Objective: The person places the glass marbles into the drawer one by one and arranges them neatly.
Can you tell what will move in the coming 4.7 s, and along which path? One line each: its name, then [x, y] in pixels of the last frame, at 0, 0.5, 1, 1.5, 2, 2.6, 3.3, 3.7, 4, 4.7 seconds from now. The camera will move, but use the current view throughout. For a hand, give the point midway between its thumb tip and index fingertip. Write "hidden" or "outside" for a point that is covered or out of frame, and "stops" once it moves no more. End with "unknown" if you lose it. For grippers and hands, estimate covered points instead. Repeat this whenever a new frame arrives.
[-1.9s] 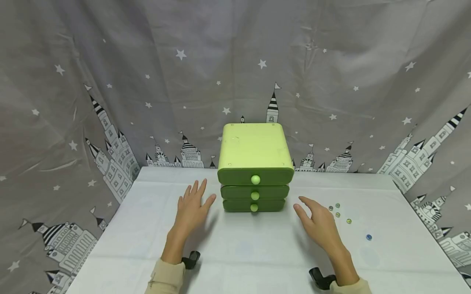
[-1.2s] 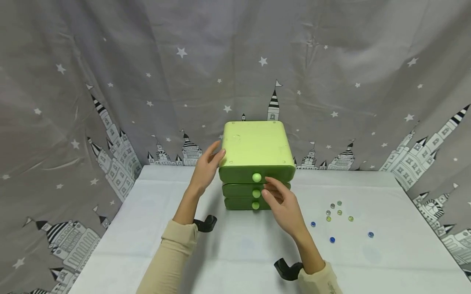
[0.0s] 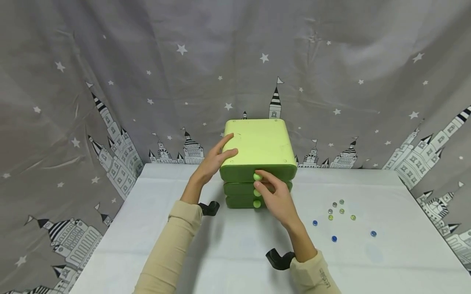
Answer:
green drawer with round knob: [258, 172] [259, 173] [258, 172] [258, 180] [259, 186] stops
right hand: [246, 176] [247, 177] [246, 176] [247, 185] [247, 197] [249, 202] [248, 204] [248, 207] [250, 206] [276, 216]

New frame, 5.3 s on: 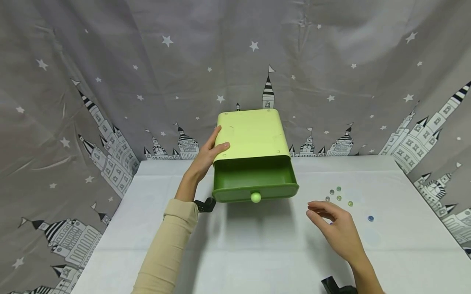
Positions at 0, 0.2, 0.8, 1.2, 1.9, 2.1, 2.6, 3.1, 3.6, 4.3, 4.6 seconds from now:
right hand: [298, 208] [303, 206] [321, 207] [323, 209] [324, 216] [323, 219] [322, 223] [323, 225] [322, 224] [323, 222] [321, 219]

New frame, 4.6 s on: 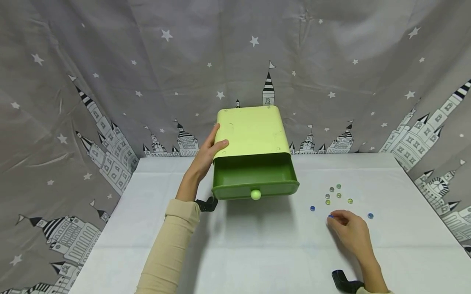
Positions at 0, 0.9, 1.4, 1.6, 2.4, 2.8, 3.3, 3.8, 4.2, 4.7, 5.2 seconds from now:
blue glass marble: [331, 216] [326, 207] [324, 197] [323, 183] [267, 162] [251, 161] [249, 182] hidden hidden hidden hidden
right hand: [321, 217] [315, 207] [313, 198] [312, 184] [256, 165] [239, 164] [236, 162] [241, 164] [249, 166] [267, 169] [297, 165]

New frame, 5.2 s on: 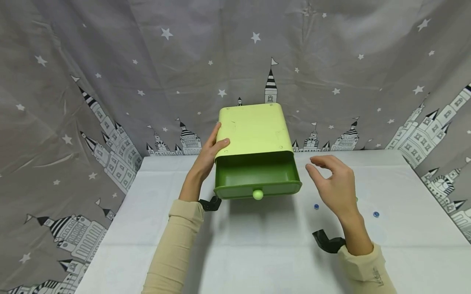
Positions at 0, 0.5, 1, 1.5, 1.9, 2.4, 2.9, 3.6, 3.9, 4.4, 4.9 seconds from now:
right hand: [300, 164] [313, 173] [320, 182] [321, 189] [321, 192] [322, 197] stops

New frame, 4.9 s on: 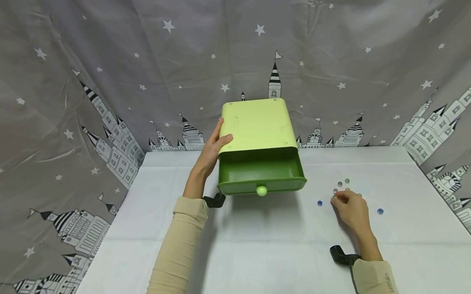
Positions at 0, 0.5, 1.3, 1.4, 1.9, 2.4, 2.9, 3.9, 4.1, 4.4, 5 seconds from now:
yellow-green glass marble: hidden hidden hidden hidden [341, 183] [342, 181] [334, 175] [301, 163] [293, 161] [287, 159] [278, 158]
right hand: [326, 197] [326, 194] [328, 189] [329, 188] [332, 183] [332, 182] [323, 177] [292, 165] [284, 163] [277, 162] [267, 161]

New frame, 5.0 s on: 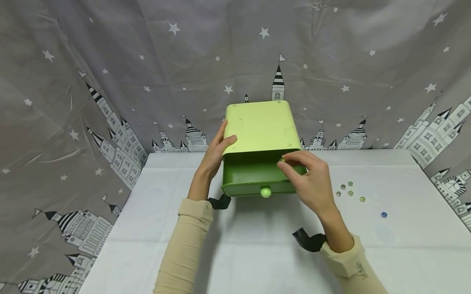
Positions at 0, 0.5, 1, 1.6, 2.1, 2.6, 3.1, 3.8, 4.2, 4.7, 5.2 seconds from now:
right hand: [271, 163] [266, 162] [268, 161] [275, 163] [283, 164] [292, 167] [301, 170] [307, 177] [313, 179] [314, 183] [312, 188]

